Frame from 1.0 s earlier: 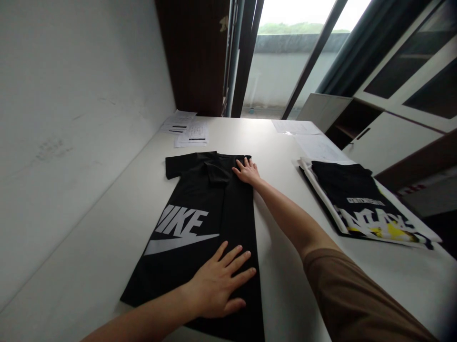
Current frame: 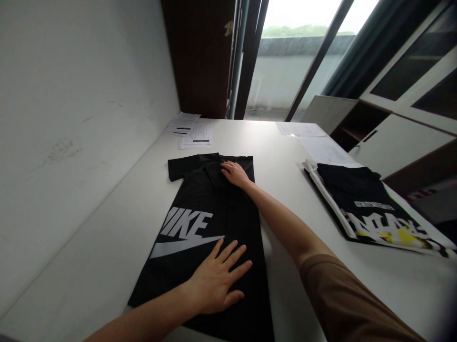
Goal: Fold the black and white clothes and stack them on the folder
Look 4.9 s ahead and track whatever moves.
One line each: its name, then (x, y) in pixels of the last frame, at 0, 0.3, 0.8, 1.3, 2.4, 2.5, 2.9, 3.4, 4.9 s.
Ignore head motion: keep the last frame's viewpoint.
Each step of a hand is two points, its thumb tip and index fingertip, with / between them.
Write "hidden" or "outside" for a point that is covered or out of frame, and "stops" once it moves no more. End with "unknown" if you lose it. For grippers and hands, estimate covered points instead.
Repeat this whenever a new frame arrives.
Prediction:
right hand: (221, 172)/(219, 165) (222, 178)/(223, 168) (225, 174)/(227, 166) (247, 168)/(248, 163) (240, 172)/(242, 166) (240, 172)/(242, 166) unknown

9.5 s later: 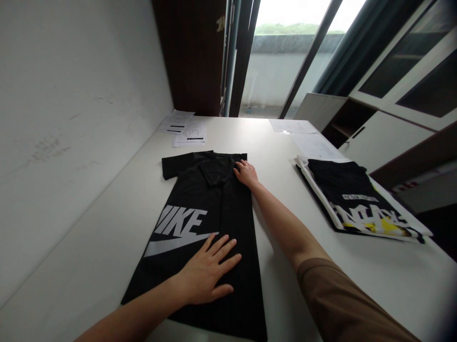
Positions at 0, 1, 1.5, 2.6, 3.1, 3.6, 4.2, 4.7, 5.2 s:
black Nike T-shirt: (206, 222) (206, 222) (206, 222) (208, 221) (210, 229) (232, 232) (238, 232) (236, 227) (234, 221)
right hand: (234, 169)/(236, 163) (218, 169)/(215, 165) (208, 163)/(209, 156) (164, 171)/(170, 166) unknown

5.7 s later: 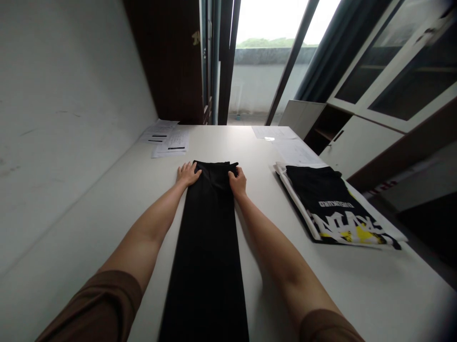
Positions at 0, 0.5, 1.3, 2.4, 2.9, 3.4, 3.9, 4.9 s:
left hand: (201, 171)/(195, 164) (208, 174)/(204, 165) (223, 202)/(225, 190) (210, 195)/(212, 185) (212, 197)/(213, 186) (212, 196)/(213, 185) (215, 201)/(219, 191) (207, 192)/(208, 183)
right hand: (231, 172)/(232, 169) (230, 174)/(231, 168) (226, 170)/(228, 165) (218, 188)/(221, 191) (221, 198)/(221, 188) (226, 183)/(227, 183) (227, 181)/(228, 180) (214, 190)/(213, 179)

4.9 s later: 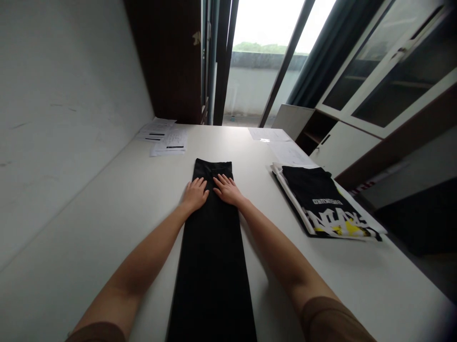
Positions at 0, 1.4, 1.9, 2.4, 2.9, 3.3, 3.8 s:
left hand: (208, 190)/(209, 182) (205, 188)/(196, 176) (206, 188)/(202, 179) (209, 185)/(208, 176) (209, 176)/(205, 167) (205, 171)/(202, 162) (205, 229)/(211, 211)
right hand: (215, 188)/(214, 178) (209, 177)/(213, 166) (211, 182)/(215, 171) (212, 191)/(214, 179) (215, 189)/(216, 178) (216, 186)/(217, 177) (217, 179)/(218, 170)

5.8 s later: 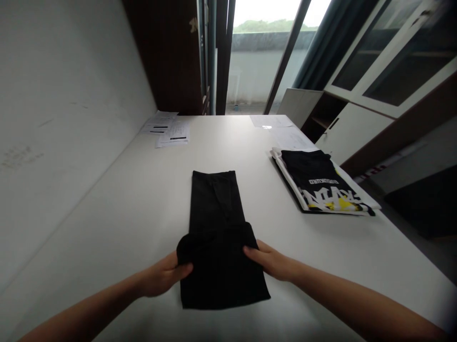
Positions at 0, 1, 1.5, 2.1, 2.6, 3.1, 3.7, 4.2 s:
black Nike T-shirt: (220, 241) (217, 200) (216, 198) stops
left hand: (193, 262)/(202, 263) (197, 166)/(201, 171) (201, 166)/(202, 169) (211, 179)/(211, 169) (219, 207)/(218, 191) (230, 239)/(248, 237) (209, 198)/(208, 186) (212, 184)/(212, 174)
right hand: (241, 246)/(235, 255) (226, 170)/(224, 174) (228, 167)/(228, 168) (229, 167)/(231, 168) (232, 167)/(234, 170) (233, 168)/(235, 170) (216, 180)/(214, 171) (234, 166)/(234, 160)

